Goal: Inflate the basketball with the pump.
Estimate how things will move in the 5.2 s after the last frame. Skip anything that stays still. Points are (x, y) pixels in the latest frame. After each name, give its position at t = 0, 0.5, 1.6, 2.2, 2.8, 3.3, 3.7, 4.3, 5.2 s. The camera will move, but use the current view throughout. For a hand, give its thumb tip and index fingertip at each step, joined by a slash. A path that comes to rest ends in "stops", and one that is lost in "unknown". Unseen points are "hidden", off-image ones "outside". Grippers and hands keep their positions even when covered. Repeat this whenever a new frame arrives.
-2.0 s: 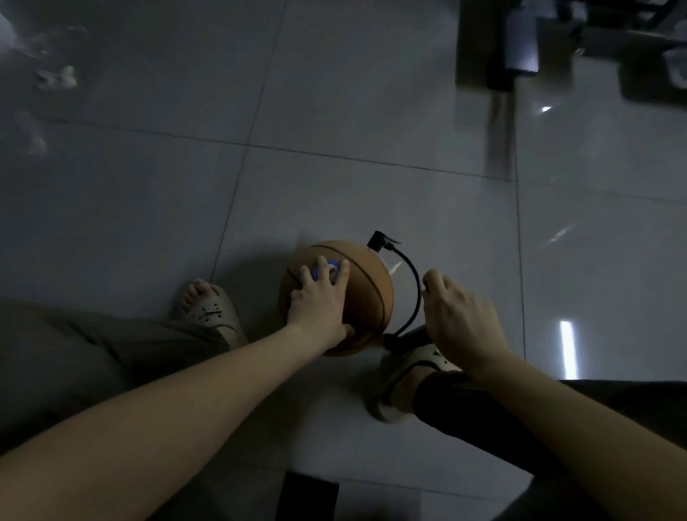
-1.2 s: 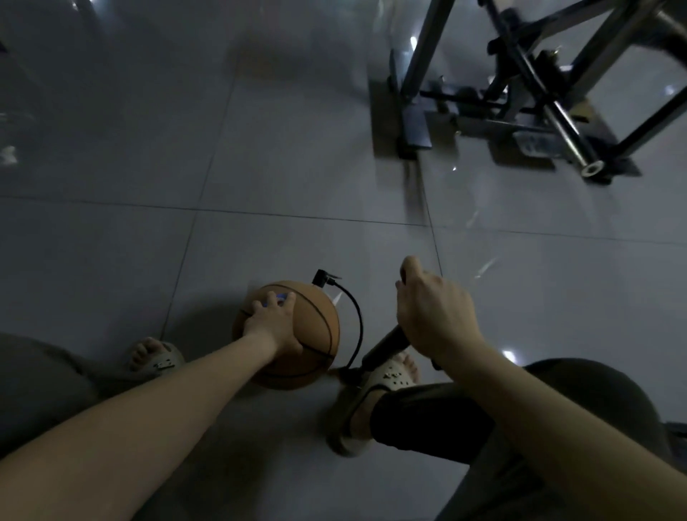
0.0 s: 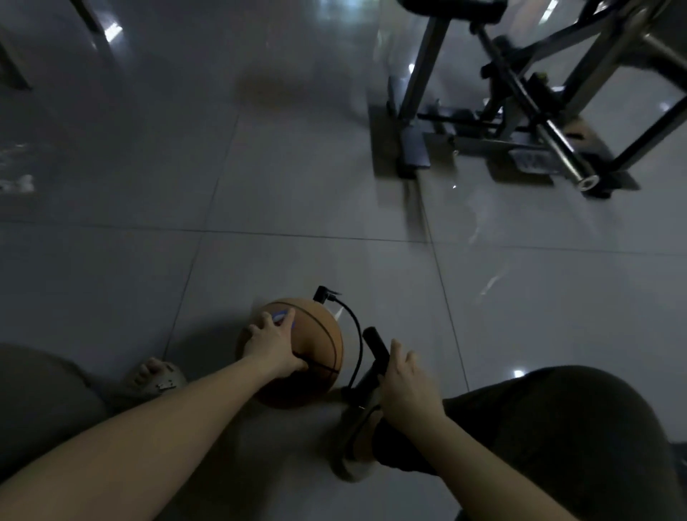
black hand pump with hose: (375, 372) (387, 364) (372, 366) (384, 360) (372, 364) (367, 371) (391, 353) (371, 366) (376, 375)
right hand: (381, 374)/(394, 339) (406, 356)/(395, 292) (383, 374)/(384, 330) (399, 317)/(391, 262) (386, 359)/(379, 314) (372, 356)/(378, 313) (396, 301)/(403, 264) (374, 344)/(386, 348) (379, 341)/(383, 333)

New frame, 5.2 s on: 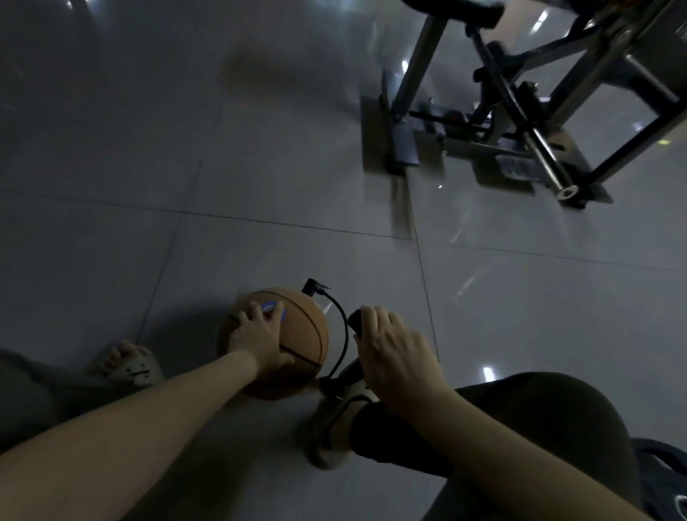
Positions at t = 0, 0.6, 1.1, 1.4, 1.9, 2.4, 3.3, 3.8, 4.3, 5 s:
black hand pump with hose: (356, 367) (343, 368) (360, 360) (381, 361) (356, 357) (345, 361) (363, 360) (346, 357) (375, 353) (353, 355)
right hand: (361, 334)/(365, 326) (348, 351)/(343, 323) (368, 310)/(369, 286) (393, 304)/(393, 285) (367, 309)/(364, 290) (343, 345)/(342, 314) (368, 314)/(369, 303) (350, 328)/(348, 313) (380, 310)/(384, 299) (358, 326)/(355, 312)

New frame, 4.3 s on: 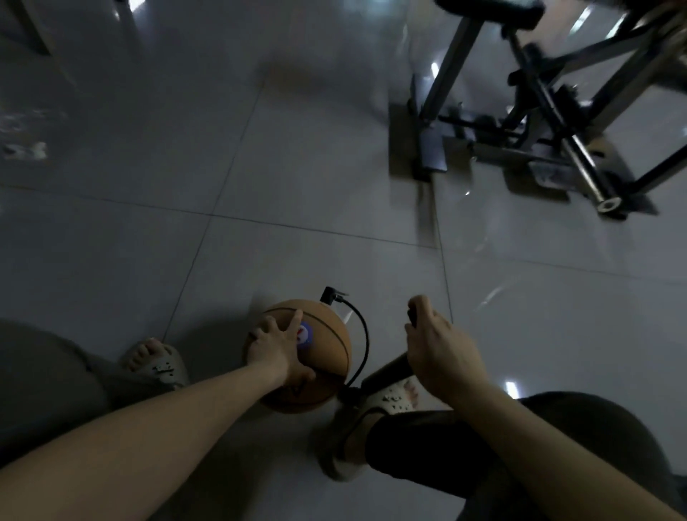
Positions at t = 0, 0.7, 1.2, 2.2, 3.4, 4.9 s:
orange basketball: (297, 354) (301, 343) (301, 350) (311, 340) (309, 344) (297, 340)
black hand pump with hose: (399, 368) (377, 373) (368, 384) (366, 377) (370, 377) (395, 362)
left hand: (317, 373)/(298, 307) (318, 367)/(300, 304) (317, 374)/(302, 312) (327, 372)/(320, 311) (327, 370)/(317, 308) (316, 366)/(294, 310)
right hand: (406, 324)/(410, 312) (382, 338)/(379, 323) (370, 350)/(370, 337) (365, 356)/(366, 337) (368, 349)/(368, 327) (404, 322)/(403, 311)

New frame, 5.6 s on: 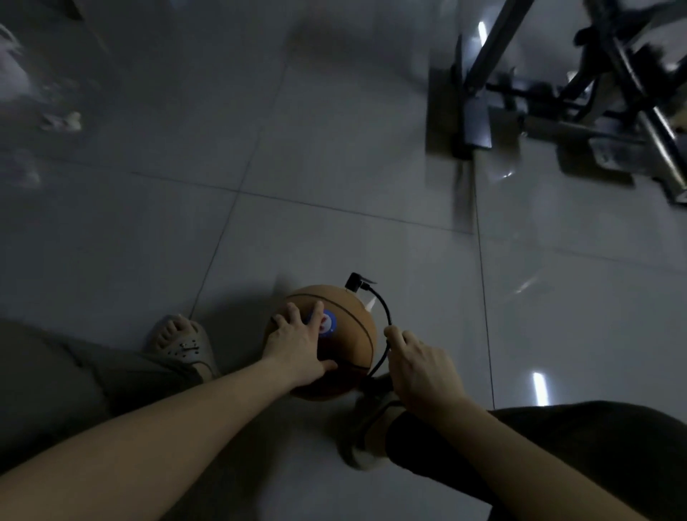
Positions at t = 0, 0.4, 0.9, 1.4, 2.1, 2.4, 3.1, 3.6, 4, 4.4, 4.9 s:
orange basketball: (321, 342) (312, 347) (317, 339) (319, 332) (346, 278) stops
black hand pump with hose: (388, 381) (412, 366) (412, 366) (412, 366) (390, 374) (397, 386) (419, 378) (392, 394) (390, 385) (424, 364) (404, 384)
left hand: (337, 360)/(318, 300) (320, 347)/(293, 300) (314, 342)/(290, 292) (316, 329)/(296, 287) (362, 337)/(379, 293) (396, 368)/(402, 358) (456, 383)/(447, 373) (405, 369)/(409, 368) (396, 370)/(401, 363) (466, 344)/(465, 333) (417, 369)/(416, 361)
right hand: (387, 351)/(385, 326) (331, 351)/(340, 326) (321, 346)/(362, 305) (322, 334)/(357, 302) (405, 344)/(414, 349) (415, 406)/(417, 396) (461, 393)/(470, 392) (422, 383)/(424, 378) (417, 382)/(417, 375) (486, 350)/(498, 358) (428, 373)/(430, 376)

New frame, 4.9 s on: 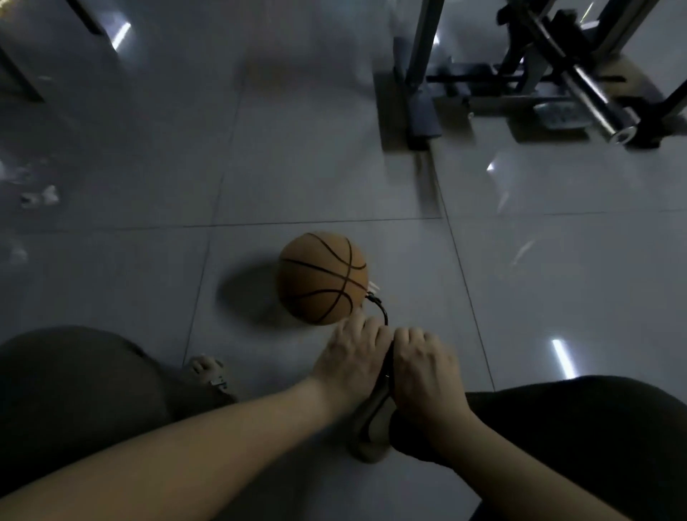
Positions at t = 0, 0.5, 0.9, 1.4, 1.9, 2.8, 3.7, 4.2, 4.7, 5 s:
black hand pump with hose: (386, 371) (381, 379) (388, 346) (384, 376) (379, 376) (384, 372) (391, 340) (387, 357) (384, 371) (391, 338)
left hand: (380, 350)/(380, 344) (377, 366)/(376, 352) (384, 310)/(388, 302) (383, 352)/(385, 346) (375, 369)/(379, 350) (379, 357)/(384, 343) (381, 310)/(386, 301) unknown
right hand: (393, 353)/(396, 354) (394, 362)/(391, 364) (404, 310)/(420, 313) (397, 350)/(393, 352) (392, 358)/(390, 356) (392, 350)/(395, 352) (404, 308)/(422, 315) unknown

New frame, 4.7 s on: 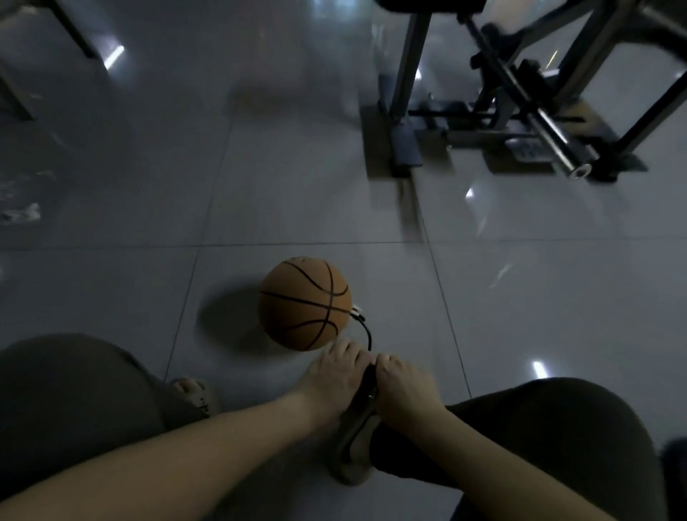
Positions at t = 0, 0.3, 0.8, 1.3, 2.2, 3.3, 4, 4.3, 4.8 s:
black hand pump with hose: (367, 390) (372, 366) (370, 384) (363, 372) (363, 394) (372, 383) (367, 372) (376, 377) (363, 393)
left hand: (360, 373)/(362, 364) (367, 321)/(369, 311) (363, 365)/(364, 360) (357, 352)/(359, 349) (360, 376)/(360, 368) (365, 365)/(362, 363) (359, 346)/(365, 340) (366, 361)/(368, 353) (361, 375)/(359, 370)
right hand: (372, 381)/(376, 375) (382, 318)/(397, 322) (382, 370)/(383, 373) (372, 362)/(376, 355) (377, 385)/(375, 383) (383, 378)/(384, 377) (382, 358)/(380, 346) (382, 365)/(386, 356) (376, 387)/(377, 385)

